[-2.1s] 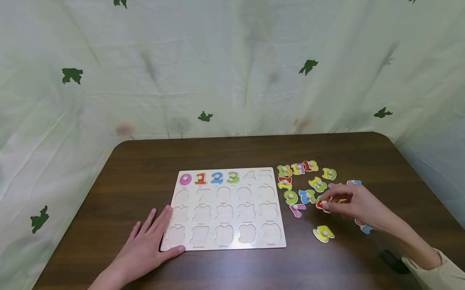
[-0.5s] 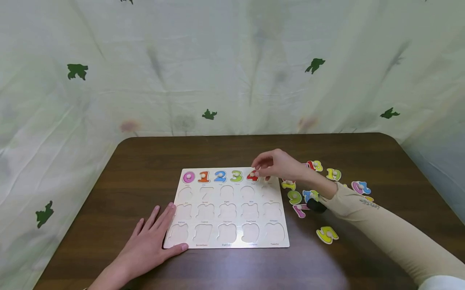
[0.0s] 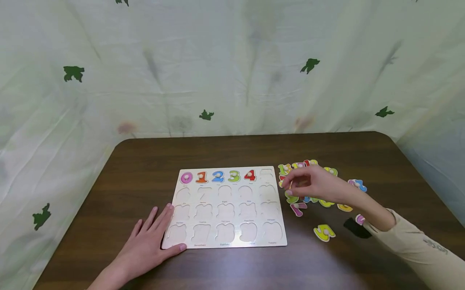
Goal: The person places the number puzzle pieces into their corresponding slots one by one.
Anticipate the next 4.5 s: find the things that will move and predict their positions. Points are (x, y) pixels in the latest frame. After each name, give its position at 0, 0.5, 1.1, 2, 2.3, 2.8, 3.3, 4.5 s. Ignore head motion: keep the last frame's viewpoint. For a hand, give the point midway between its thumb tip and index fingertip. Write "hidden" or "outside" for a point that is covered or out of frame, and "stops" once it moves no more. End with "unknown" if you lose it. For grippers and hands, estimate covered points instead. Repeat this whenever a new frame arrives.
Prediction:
yellow number 5 puzzle piece: (324, 233) (324, 232) (322, 230) (268, 175) stops
right hand: (280, 193) (316, 228) (317, 231) (264, 176) (260, 175) (260, 174) (279, 170) (278, 193)

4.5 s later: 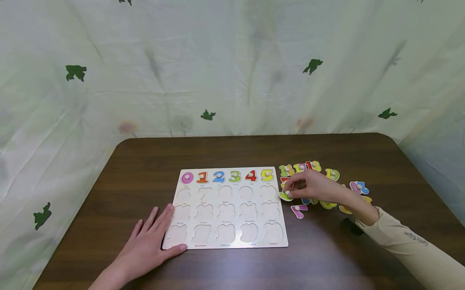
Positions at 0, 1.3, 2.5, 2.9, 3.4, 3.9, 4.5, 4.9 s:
green number 6 puzzle piece: (286, 194) (182, 194) stops
right hand: (279, 195) (177, 195) stops

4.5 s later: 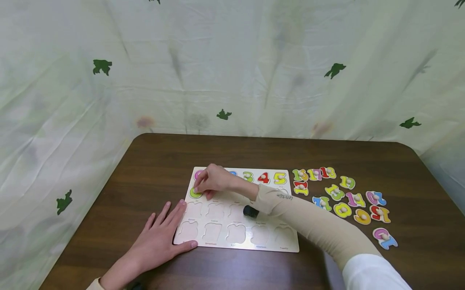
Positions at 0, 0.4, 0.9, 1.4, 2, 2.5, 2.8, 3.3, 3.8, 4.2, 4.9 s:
right hand: (188, 191) (190, 192) (194, 190) (193, 190) (190, 193) (193, 192) (194, 189) (217, 181) (272, 174) (304, 207) (304, 213)

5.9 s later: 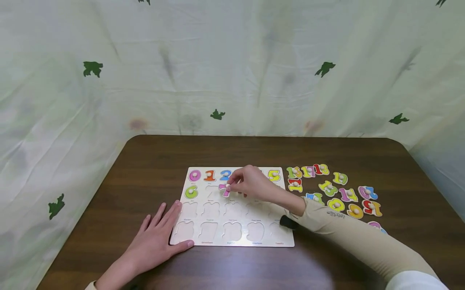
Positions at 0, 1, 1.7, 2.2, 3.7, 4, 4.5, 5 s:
pink number 7 puzzle piece: (226, 189) (212, 191) stops
yellow number 8 puzzle piece: (336, 205) (336, 205) (336, 205) hidden (336, 207) (331, 202) (289, 192) (247, 189)
right hand: (221, 189) (207, 190) (219, 196) (261, 199) (330, 209) (323, 203) (283, 194) (240, 190)

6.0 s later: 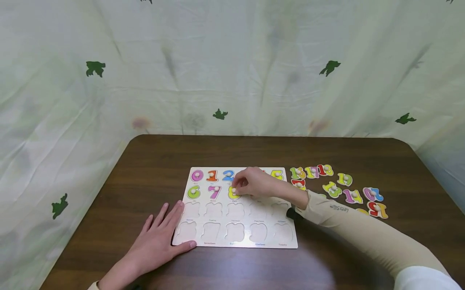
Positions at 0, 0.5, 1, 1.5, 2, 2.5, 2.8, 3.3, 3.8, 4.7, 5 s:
orange number 9 puzzle piece: (363, 211) (363, 211) (363, 211) (363, 211) (363, 215) (348, 206) (320, 196) (276, 190) (255, 192) stops
right hand: (228, 191) (245, 184) (305, 188) (354, 210) (355, 216) (342, 210) (315, 201) (271, 193) (249, 193) (266, 180) (288, 178)

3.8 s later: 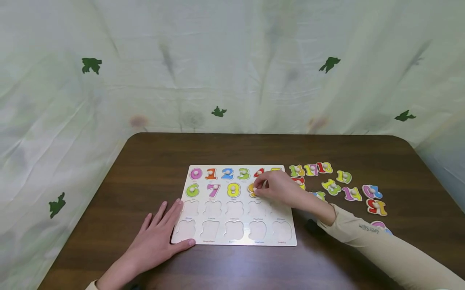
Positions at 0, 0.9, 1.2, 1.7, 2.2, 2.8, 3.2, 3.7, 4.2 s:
right hand: (248, 191) (265, 178) (287, 177) (330, 170) (359, 175) (375, 189) (371, 192) (374, 210) (371, 232)

